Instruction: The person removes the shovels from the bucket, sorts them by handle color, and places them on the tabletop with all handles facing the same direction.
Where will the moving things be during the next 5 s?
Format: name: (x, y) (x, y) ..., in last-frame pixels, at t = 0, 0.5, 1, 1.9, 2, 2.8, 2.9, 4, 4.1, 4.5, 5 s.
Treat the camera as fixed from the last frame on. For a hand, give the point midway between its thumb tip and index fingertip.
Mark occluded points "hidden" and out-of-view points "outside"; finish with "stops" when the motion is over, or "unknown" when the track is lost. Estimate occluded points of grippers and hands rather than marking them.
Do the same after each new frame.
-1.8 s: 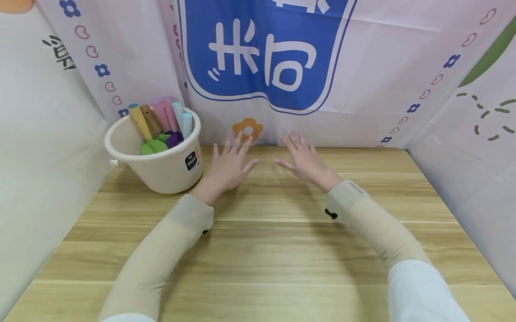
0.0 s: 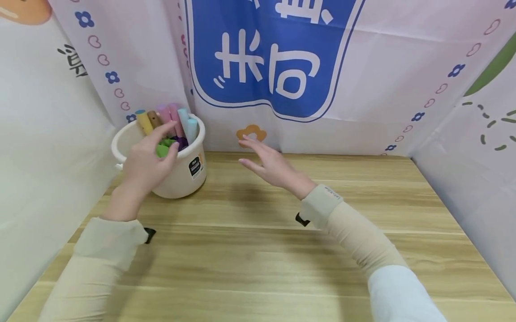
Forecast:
left hand: (171, 132) (126, 123) (106, 120) (101, 127) (102, 126) (108, 137) (108, 137) (113, 138) (114, 139) (119, 140) (123, 141)
right hand: (233, 150) (231, 138) (218, 139) (202, 140) (201, 140) (195, 139) (195, 139) (200, 142) (201, 142) (207, 144) (210, 145)

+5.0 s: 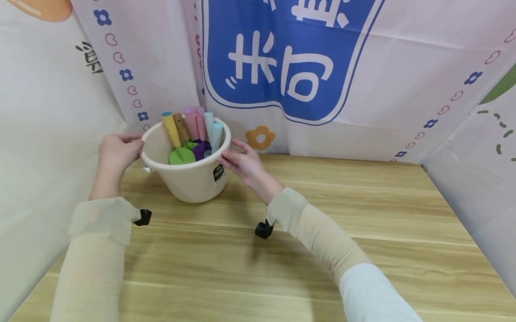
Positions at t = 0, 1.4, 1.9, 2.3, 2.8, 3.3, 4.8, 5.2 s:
white plastic bucket: (189, 162) (201, 166) (207, 168) (214, 168) (220, 169) (223, 170) (242, 172) (246, 173)
left hand: (136, 138) (148, 143) (156, 144) (163, 146) (170, 146) (174, 147) (193, 150) (198, 150)
right hand: (221, 145) (236, 151) (242, 153) (250, 154) (256, 156) (260, 156) (280, 160) (286, 162)

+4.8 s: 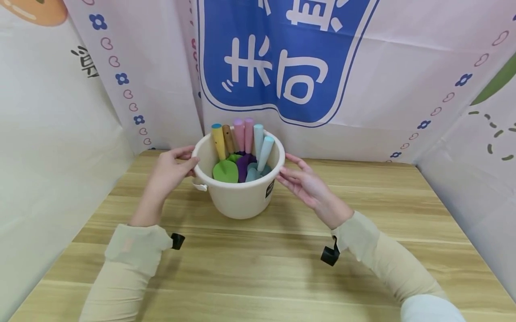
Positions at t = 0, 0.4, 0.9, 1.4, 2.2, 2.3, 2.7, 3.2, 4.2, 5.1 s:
white plastic bucket: (239, 174) (244, 175) (248, 176) stops
light blue pointed shovel: (262, 162) (262, 162) (262, 162) (262, 162) (262, 162) (262, 162) (262, 162) (262, 162) (277, 166) (267, 167)
left hand: (190, 153) (195, 153) (200, 153) (201, 153) (202, 151) (201, 151) (200, 151) (204, 147) unknown
right hand: (277, 162) (283, 163) (287, 166) (287, 170) (290, 171) (292, 168) (298, 150) (284, 145) (271, 149) (258, 154)

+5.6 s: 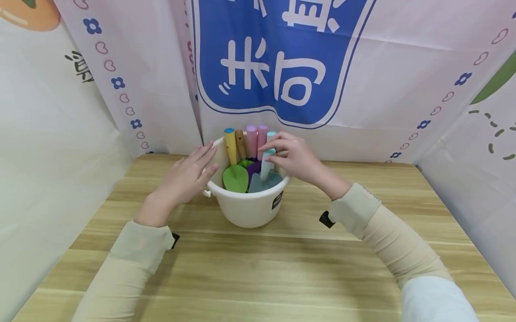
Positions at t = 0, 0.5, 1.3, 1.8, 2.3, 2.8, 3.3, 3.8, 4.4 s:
light blue pointed shovel: (264, 173) (264, 166) (272, 159) (289, 149) (319, 144) (342, 144) (351, 146) (346, 156) (345, 165)
right hand: (257, 155) (263, 148) (290, 135) (320, 124) (361, 118) (385, 123) (391, 132) (379, 143) (375, 153)

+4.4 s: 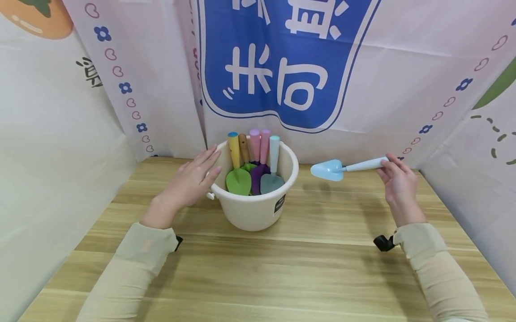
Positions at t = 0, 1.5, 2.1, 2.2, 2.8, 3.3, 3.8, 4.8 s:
right hand: (377, 156) (357, 170) (356, 171) (357, 171) (359, 176) (359, 178) (364, 177) unknown

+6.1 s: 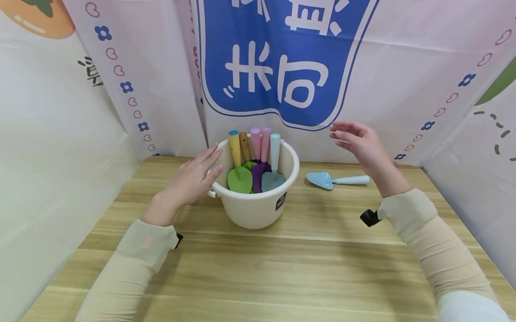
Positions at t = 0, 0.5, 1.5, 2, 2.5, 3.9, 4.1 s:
light blue rounded shovel: (274, 166) (274, 166) (274, 166) (274, 167) (273, 170) (281, 149) (283, 147)
right hand: (325, 129) (299, 136) (271, 139) (267, 142) (265, 147) (293, 121) (298, 117)

